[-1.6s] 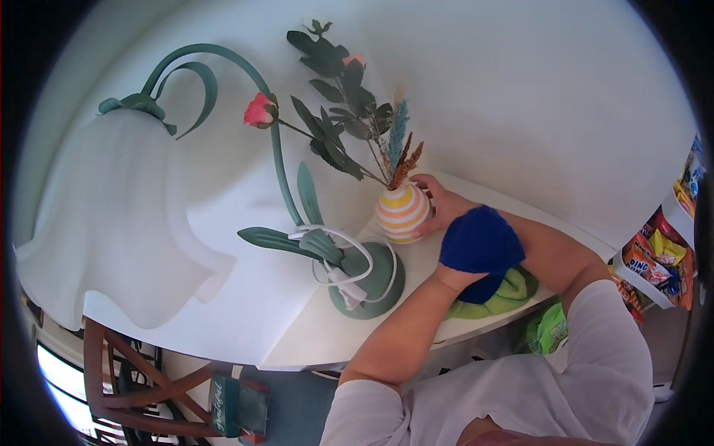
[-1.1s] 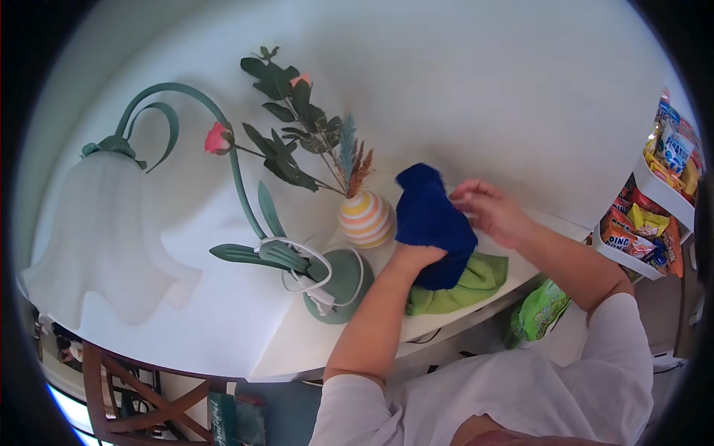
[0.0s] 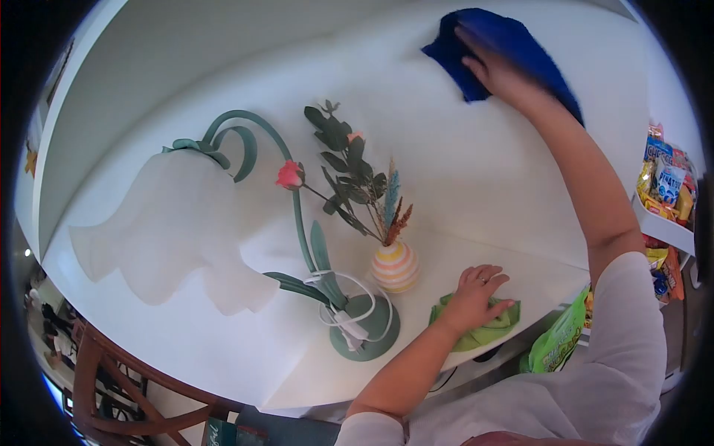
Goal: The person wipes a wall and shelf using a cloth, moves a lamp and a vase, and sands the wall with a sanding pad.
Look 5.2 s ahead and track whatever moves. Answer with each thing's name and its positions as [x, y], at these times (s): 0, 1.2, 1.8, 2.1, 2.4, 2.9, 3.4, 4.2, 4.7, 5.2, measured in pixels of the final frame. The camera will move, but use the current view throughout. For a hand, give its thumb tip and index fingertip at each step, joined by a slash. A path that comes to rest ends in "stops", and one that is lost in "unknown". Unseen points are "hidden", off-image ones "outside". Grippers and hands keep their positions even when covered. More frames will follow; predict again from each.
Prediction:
blue cloth: [502, 50] [381, 62] [409, 89] [396, 84] [472, 197] [494, 253] [492, 214] [489, 256] [490, 258] [482, 257]
dark sanding pad: outside outside outside outside outside outside outside [252, 426] [426, 122] [396, 59]
left hand: [509, 304]/[505, 279] [482, 280]/[474, 271] [486, 284]/[479, 274] [484, 284]/[477, 274] [484, 280]/[479, 270] [484, 335]/[480, 317] [416, 405]/[416, 389] [240, 438]/[238, 430] [446, 125]/[421, 110] [430, 64]/[406, 53]
right hand: [466, 51]/[459, 25] [351, 78]/[360, 79] [388, 119]/[387, 114] [369, 114]/[364, 102] [452, 206]/[442, 187] [472, 264]/[464, 253] [491, 203]/[481, 202] [488, 260]/[495, 256] [485, 264]/[489, 259] [476, 258]/[477, 258]

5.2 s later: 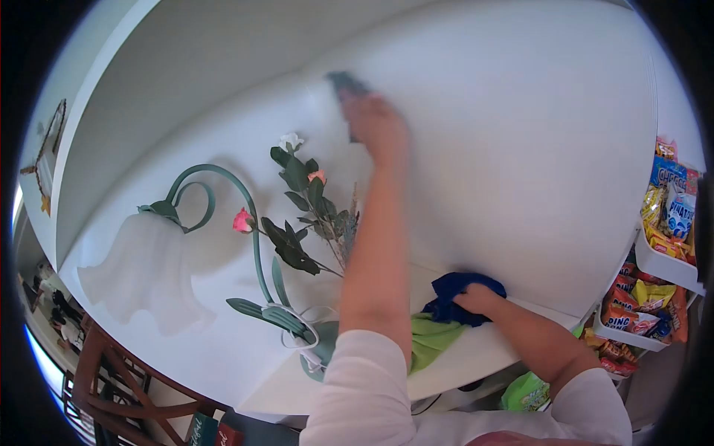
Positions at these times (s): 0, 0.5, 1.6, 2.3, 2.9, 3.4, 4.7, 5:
blue cloth: [457, 294] [457, 296] [458, 293] [472, 293] [482, 296] [465, 294] [457, 296] [457, 295]
dark sanding pad: [350, 95] [372, 61] [392, 48] [529, 51] [555, 21] [480, 61] [357, 114] [366, 121]
left hand: [386, 97]/[364, 86] [384, 82]/[372, 69] [411, 77]/[400, 57] [526, 78]/[522, 45] [574, 46]/[572, 16] [489, 90]/[480, 57] [369, 120]/[355, 112] [376, 129]/[364, 119]

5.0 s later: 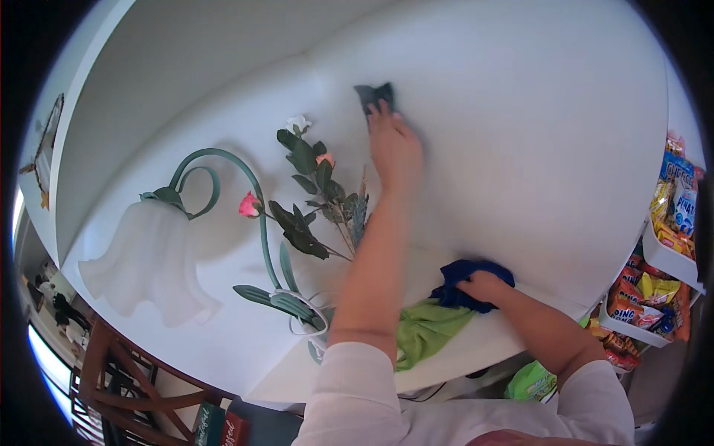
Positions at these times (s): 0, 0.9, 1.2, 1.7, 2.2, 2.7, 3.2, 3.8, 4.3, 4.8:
blue cloth: [466, 281] [503, 139] [434, 67] [412, 162] [362, 125] [337, 105] [340, 91] [464, 66] [358, 91] [447, 219]
dark sanding pad: [376, 103] [408, 214] [425, 220] [425, 230] [425, 231] [424, 230] [425, 229] [424, 229] [422, 230] [415, 230]
left hand: [386, 111]/[373, 101] [409, 232]/[411, 219] [432, 248]/[430, 227] [432, 258]/[429, 237] [433, 258]/[429, 237] [432, 257]/[429, 236] [432, 255]/[428, 234] [430, 254]/[426, 234] [428, 256]/[424, 237] [424, 257]/[417, 235]
right hand: [455, 286]/[468, 287] [489, 131]/[468, 100] [405, 63]/[384, 29] [387, 162]/[370, 150] [351, 135]/[337, 122] [325, 115]/[319, 107] [323, 102]/[314, 87] [426, 55]/[400, 24] [341, 105]/[340, 96] [417, 219]/[411, 205]

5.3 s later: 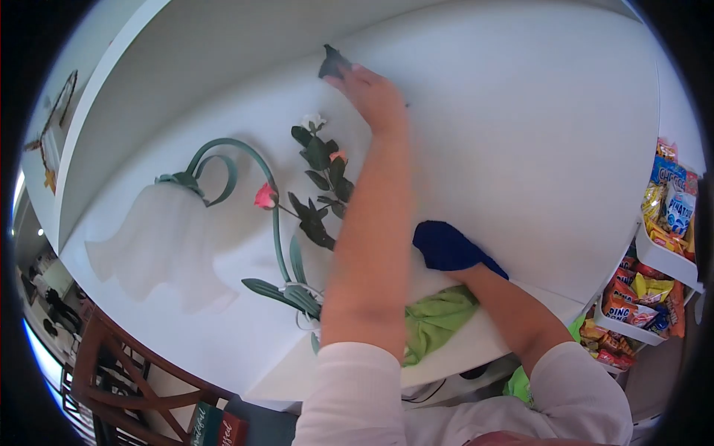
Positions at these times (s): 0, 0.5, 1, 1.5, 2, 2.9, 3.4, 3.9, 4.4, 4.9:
blue cloth: [450, 248] [448, 245] [448, 246] [448, 246] [449, 246] [450, 247] [450, 247] [456, 250] [468, 252] [452, 250]
dark sanding pad: [338, 67] [340, 64] [332, 65] [336, 65] [364, 87] [394, 71] [400, 61] [430, 38] [453, 32] [352, 74]
left hand: [359, 69]/[344, 68] [365, 68]/[357, 64] [355, 73]/[351, 76] [351, 68]/[342, 67] [349, 74]/[340, 71] [364, 73]/[363, 68] [405, 64]/[379, 55] [470, 54]/[445, 27] [480, 51]/[447, 26] [370, 76]/[348, 75]
right hand: [428, 254]/[420, 239] [428, 251]/[419, 237] [429, 254]/[418, 239] [428, 252]/[419, 239] [429, 251]/[420, 240] [431, 253]/[420, 241] [429, 250]/[421, 240] [437, 256]/[429, 243] [444, 254]/[429, 242] [431, 259]/[425, 246]

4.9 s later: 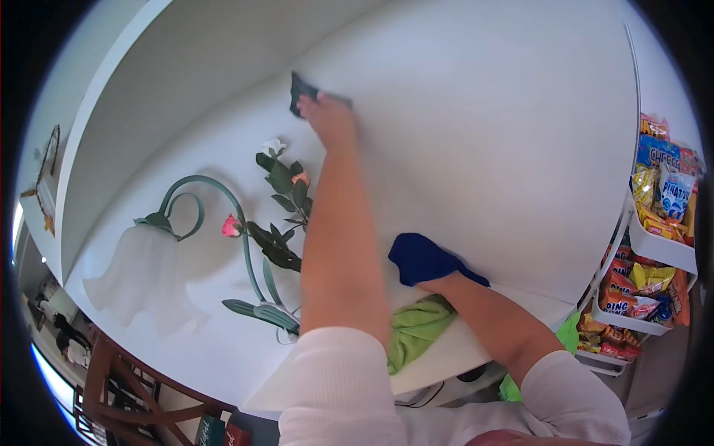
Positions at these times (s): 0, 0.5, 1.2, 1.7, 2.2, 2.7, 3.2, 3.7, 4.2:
dark sanding pad: [307, 96] [305, 110] [304, 93] [301, 104] [316, 97] [327, 102] [330, 110] [333, 121] [356, 141]
left hand: [323, 95]/[304, 96] [326, 119]/[311, 112] [329, 110]/[305, 99] [331, 121]/[313, 112] [349, 119]/[335, 107] [364, 123]/[353, 110] [357, 127]/[333, 115] [362, 135]/[336, 122] [383, 160]/[359, 140]
right hand: [405, 270]/[399, 258] [404, 268]/[398, 257] [402, 268]/[396, 257] [401, 267]/[395, 257] [401, 266]/[397, 258] [403, 267]/[396, 257] [400, 265]/[396, 257] [400, 264]/[397, 256] [399, 252]/[391, 238]

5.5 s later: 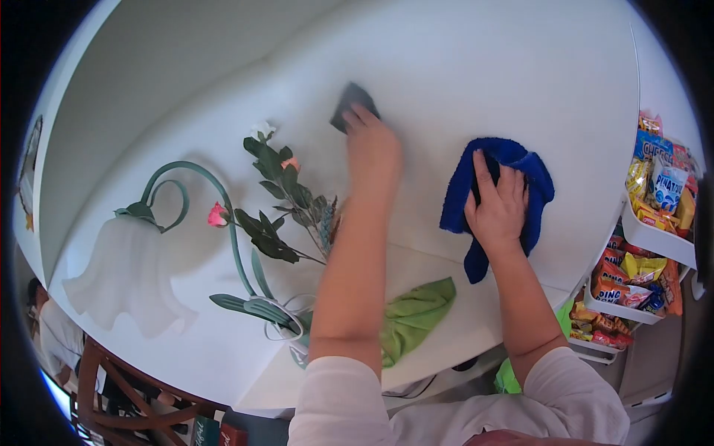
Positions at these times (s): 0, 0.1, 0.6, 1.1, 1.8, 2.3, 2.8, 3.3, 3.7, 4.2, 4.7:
blue cloth: [502, 190] [497, 190] [474, 199] [472, 199] [469, 199] [468, 198] [467, 197] [463, 200] [463, 201] [478, 192] [495, 186]
dark sanding pad: [354, 107] [400, 106] [388, 156] [362, 145] [318, 135] [328, 131] [320, 141] [321, 151] [323, 156] [324, 152] [347, 176]
left hand: [393, 130]/[364, 108] [425, 140]/[401, 106] [406, 183]/[378, 155] [384, 163]/[358, 149] [351, 149]/[338, 142] [353, 158]/[342, 144] [349, 150]/[325, 136] [349, 161]/[328, 153] [352, 167]/[329, 155] [348, 164]/[327, 149] [381, 193]/[357, 173]
right hand: [476, 193]/[476, 154] [462, 199]/[464, 161] [437, 213]/[441, 171] [439, 212]/[441, 172] [438, 213]/[438, 174] [437, 214]/[436, 174] [435, 214]/[432, 177] [433, 217]/[430, 180] [434, 216]/[430, 179] [452, 199]/[453, 162] [467, 192]/[478, 148]

